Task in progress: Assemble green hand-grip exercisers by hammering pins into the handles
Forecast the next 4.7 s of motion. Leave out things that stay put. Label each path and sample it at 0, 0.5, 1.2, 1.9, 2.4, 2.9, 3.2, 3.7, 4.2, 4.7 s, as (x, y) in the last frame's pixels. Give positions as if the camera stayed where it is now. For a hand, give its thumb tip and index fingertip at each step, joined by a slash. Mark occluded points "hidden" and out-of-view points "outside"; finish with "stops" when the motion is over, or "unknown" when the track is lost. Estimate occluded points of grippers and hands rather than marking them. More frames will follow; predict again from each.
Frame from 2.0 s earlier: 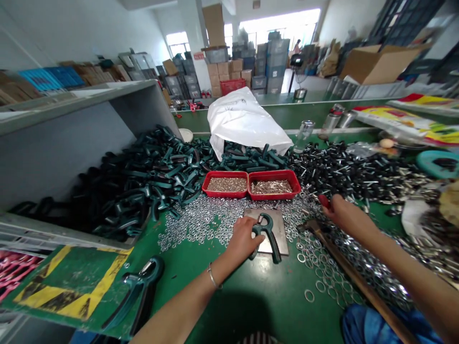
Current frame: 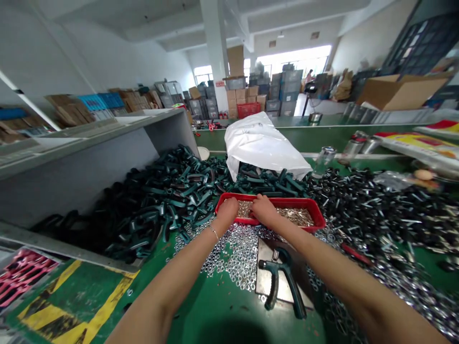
wooden-handled claw hammer: (370, 306) (370, 306) (370, 306) (370, 306) (370, 306) (363, 298) (350, 287) (316, 274) (338, 274) (359, 282)
left hand: (234, 205)/(235, 205) (234, 203)/(236, 203) (281, 266)/(279, 265) (274, 264)/(278, 256) (249, 218)/(252, 217) unknown
right hand: (253, 210)/(255, 213) (250, 208)/(250, 207) (283, 223)/(282, 225) (286, 265)/(283, 268) (282, 269)/(278, 267) (376, 319)/(393, 326) (359, 306)/(355, 298) (318, 290)/(315, 294) (328, 287)/(332, 306) (333, 294)/(333, 308)

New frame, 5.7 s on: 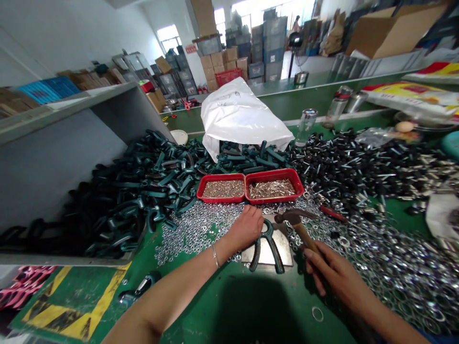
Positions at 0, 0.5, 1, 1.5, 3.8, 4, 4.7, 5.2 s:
green hand-grip exerciser: (266, 244) (266, 244) (266, 243) (267, 243) (226, 230) (225, 219) (260, 227) (267, 223)
wooden-handled claw hammer: (308, 241) (293, 234) (272, 224) (272, 226) (316, 305) stops
metal coil spring: hidden hidden hidden hidden hidden (376, 209) (282, 231) (283, 232)
left hand: (263, 221)/(260, 223) (261, 218)/(259, 219) (260, 244)/(252, 235) (258, 240)/(250, 232) (221, 231)/(225, 231) (225, 221)/(226, 220) (271, 226)/(270, 224) (278, 220)/(276, 218)
right hand: (305, 251)/(303, 257) (296, 238)/(301, 248) (283, 228)/(289, 235) (283, 230)/(288, 234) (369, 201)/(376, 207) (368, 203)/(367, 204) (288, 217)/(286, 218) (286, 220)/(285, 223)

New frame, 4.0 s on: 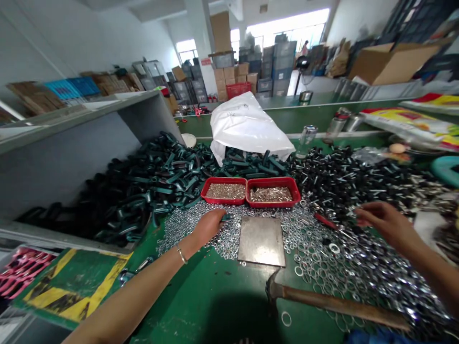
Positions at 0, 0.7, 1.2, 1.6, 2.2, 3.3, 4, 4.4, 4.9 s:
green hand-grip exerciser: (224, 219) (255, 228) (263, 225) (261, 227) (260, 236) (247, 231) (257, 222) (258, 226) (253, 225)
metal coil spring: (360, 218) (276, 231) (276, 232) (275, 233) (274, 235) (244, 208) (252, 212) (252, 212) (246, 215)
left hand: (224, 220)/(225, 219) (266, 226)/(265, 225) (272, 222)/(271, 220) (271, 224)/(269, 220) (266, 238)/(264, 229) (250, 211)/(252, 219) (260, 211)/(264, 214) (260, 212)/(261, 216) (253, 214)/(256, 216)
right hand: (353, 211)/(352, 213) (282, 219)/(280, 220) (279, 222)/(279, 225) (281, 221)/(281, 224) (279, 228)/(278, 225) (295, 226)/(294, 227) (305, 217)/(304, 217) (299, 223)/(295, 226) (294, 219)/(295, 221)

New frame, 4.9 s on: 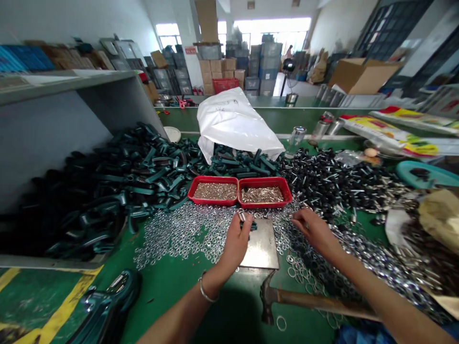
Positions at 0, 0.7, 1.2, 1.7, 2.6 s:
green hand-grip exerciser: (248, 227) (258, 232) (254, 230) (258, 236) (254, 231)
metal coil spring: (242, 218) (252, 216) (245, 212) (247, 216) (250, 219)
adjusting bolt with black knob: hidden hidden hidden (281, 232) (265, 232)
left hand: (250, 217)/(252, 219) (262, 218)/(264, 219) (257, 212)/(257, 218) (256, 215)/(259, 221) (258, 222)/(256, 227)
right hand: (289, 220)/(290, 221) (266, 238)/(262, 228) (324, 203)/(329, 203) (292, 237)/(290, 229) (266, 235)/(264, 248)

